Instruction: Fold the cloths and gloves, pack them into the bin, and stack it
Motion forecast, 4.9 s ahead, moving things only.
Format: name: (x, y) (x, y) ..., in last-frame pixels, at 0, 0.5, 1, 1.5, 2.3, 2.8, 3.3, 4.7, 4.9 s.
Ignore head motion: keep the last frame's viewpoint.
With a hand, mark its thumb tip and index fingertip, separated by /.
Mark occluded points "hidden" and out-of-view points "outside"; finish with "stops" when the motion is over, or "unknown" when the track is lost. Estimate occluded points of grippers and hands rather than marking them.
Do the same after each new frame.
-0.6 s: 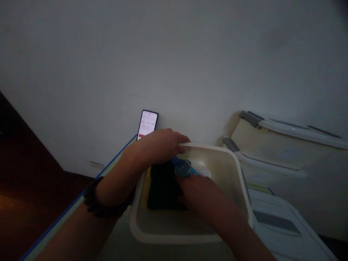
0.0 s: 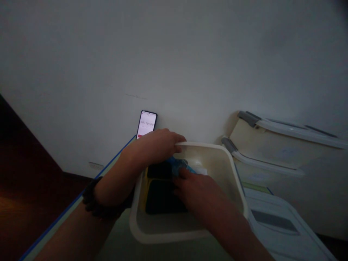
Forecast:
cream plastic bin with grey latches: (189, 197) (189, 197) (189, 197) (189, 197) (193, 191) (198, 200) (197, 201) (196, 178) (195, 179)
dark green scouring cloth: (164, 197) (163, 196) (163, 194) (171, 181) stops
left hand: (182, 149)/(183, 147) (183, 149)/(185, 148) (183, 149)/(185, 149) (180, 150)/(184, 149) (177, 147)/(172, 148) (181, 150)/(181, 144) (174, 171)/(171, 172) (170, 146)/(168, 140) (169, 145)/(167, 140)
right hand: (179, 186)/(175, 189) (181, 184)/(172, 189) (178, 180)/(172, 184) (187, 190)/(181, 179) (221, 162)/(215, 156) (224, 164)/(221, 162) (224, 166)/(218, 161) (207, 149)/(207, 149) (228, 152)/(222, 155)

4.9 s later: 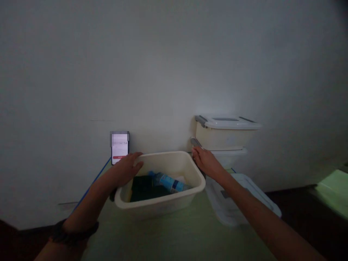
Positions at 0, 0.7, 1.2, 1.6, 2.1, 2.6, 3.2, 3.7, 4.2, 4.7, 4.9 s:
white bin lid with grey handle: (241, 197) (234, 194) (247, 198) (214, 179) (163, 162) (160, 138) (166, 145) (166, 172) (164, 163) stops
left hand: (143, 161)/(142, 155) (143, 162)/(143, 154) (143, 162)/(142, 154) (147, 159)/(147, 137) (133, 158)/(139, 153) (133, 148)/(135, 152) unknown
right hand: (193, 152)/(191, 155) (229, 189)/(221, 187) (244, 193)/(235, 187) (223, 179)/(213, 170) (176, 154)/(172, 154) (183, 145)/(179, 143) (187, 153)/(182, 152) (193, 151)/(188, 147) (178, 148)/(175, 145) (178, 147)/(176, 144) (181, 147)/(179, 142)

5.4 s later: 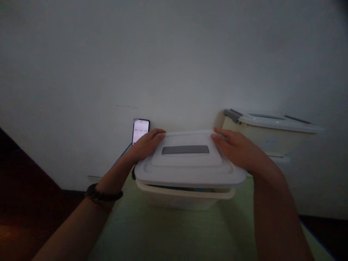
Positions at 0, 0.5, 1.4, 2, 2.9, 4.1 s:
white bin lid with grey handle: (188, 156) (186, 159) (186, 169) (186, 166) (183, 167) (182, 158)
left hand: (164, 134)/(166, 135) (168, 138)/(168, 140) (172, 152)/(172, 143) (169, 194)/(189, 168) (181, 163)/(184, 156) (156, 141)/(157, 148)
right hand: (211, 136)/(208, 130) (208, 137)/(205, 131) (201, 154)/(200, 145) (199, 176)/(194, 152) (203, 162)/(196, 149) (201, 148)/(201, 143)

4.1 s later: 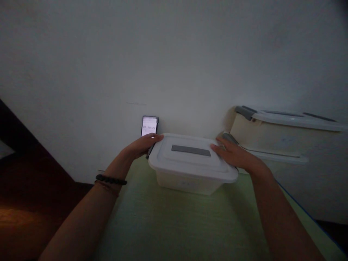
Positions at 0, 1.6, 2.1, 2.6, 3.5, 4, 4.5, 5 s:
left hand: (165, 138)/(165, 145) (157, 145)/(163, 143) (164, 138)/(163, 142) (164, 135)/(164, 140) (158, 144)/(161, 148) (157, 140)/(161, 148) (158, 143)/(162, 139) (160, 141)/(159, 136)
right hand: (210, 145)/(210, 140) (203, 145)/(203, 139) (216, 142)/(213, 148) (216, 139)/(213, 137) (211, 143)/(207, 141) stops

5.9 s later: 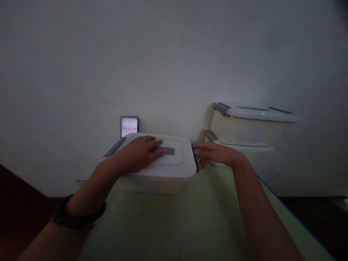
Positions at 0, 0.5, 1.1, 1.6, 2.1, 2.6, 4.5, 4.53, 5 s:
cream plastic bin with grey latches: (152, 181) (151, 181) (150, 181) (151, 183) (151, 183) (150, 182) (166, 191) (167, 192) (167, 195)
white bin lid with grey handle: (153, 154) (152, 155) (151, 154) (150, 156) (150, 156) (149, 155) (166, 161) stops
left hand: (163, 154)/(165, 147) (167, 152)/(163, 150) (157, 128)/(149, 132) (160, 136)/(150, 141) (164, 144)/(155, 148) (164, 146)/(156, 147) (121, 159)/(125, 145) (121, 159)/(125, 145) (122, 162)/(124, 145)
right hand: (194, 154)/(186, 153) (192, 152)/(186, 151) (191, 151)/(184, 150) (191, 152)/(183, 151) (191, 153)/(183, 151) (189, 151)/(183, 146) (208, 162)/(192, 158) (209, 162)/(193, 158) (211, 162)/(197, 153)

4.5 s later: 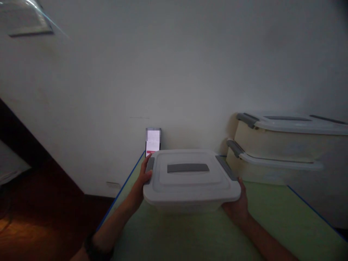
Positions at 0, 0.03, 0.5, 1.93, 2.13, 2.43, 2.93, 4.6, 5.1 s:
cream plastic bin with grey latches: (190, 203) (191, 204) (190, 207) (184, 218) (193, 210) (251, 163) outside (274, 105) (284, 99)
white bin lid with grey handle: (190, 173) (190, 174) (189, 175) (183, 182) (192, 174) (261, 110) outside (286, 77) (302, 68)
cream storage box with white lid: (288, 138) (288, 138) (288, 138) (288, 138) (288, 138) (288, 138) (288, 138) (254, 142) (257, 142)
left hand: (151, 170)/(151, 155) (151, 169)/(151, 155) (152, 172)/(151, 155) (139, 170)/(146, 174) (139, 158)/(141, 171) (161, 103)/(174, 105) (276, 26)/(303, 25) (231, 148)/(223, 142) (244, 160)/(234, 152)
right hand: (235, 176)/(216, 171) (236, 176)/(216, 171) (238, 177)/(221, 166) (238, 186)/(215, 169) (266, 217)/(226, 163) outside/(316, 108) unknown

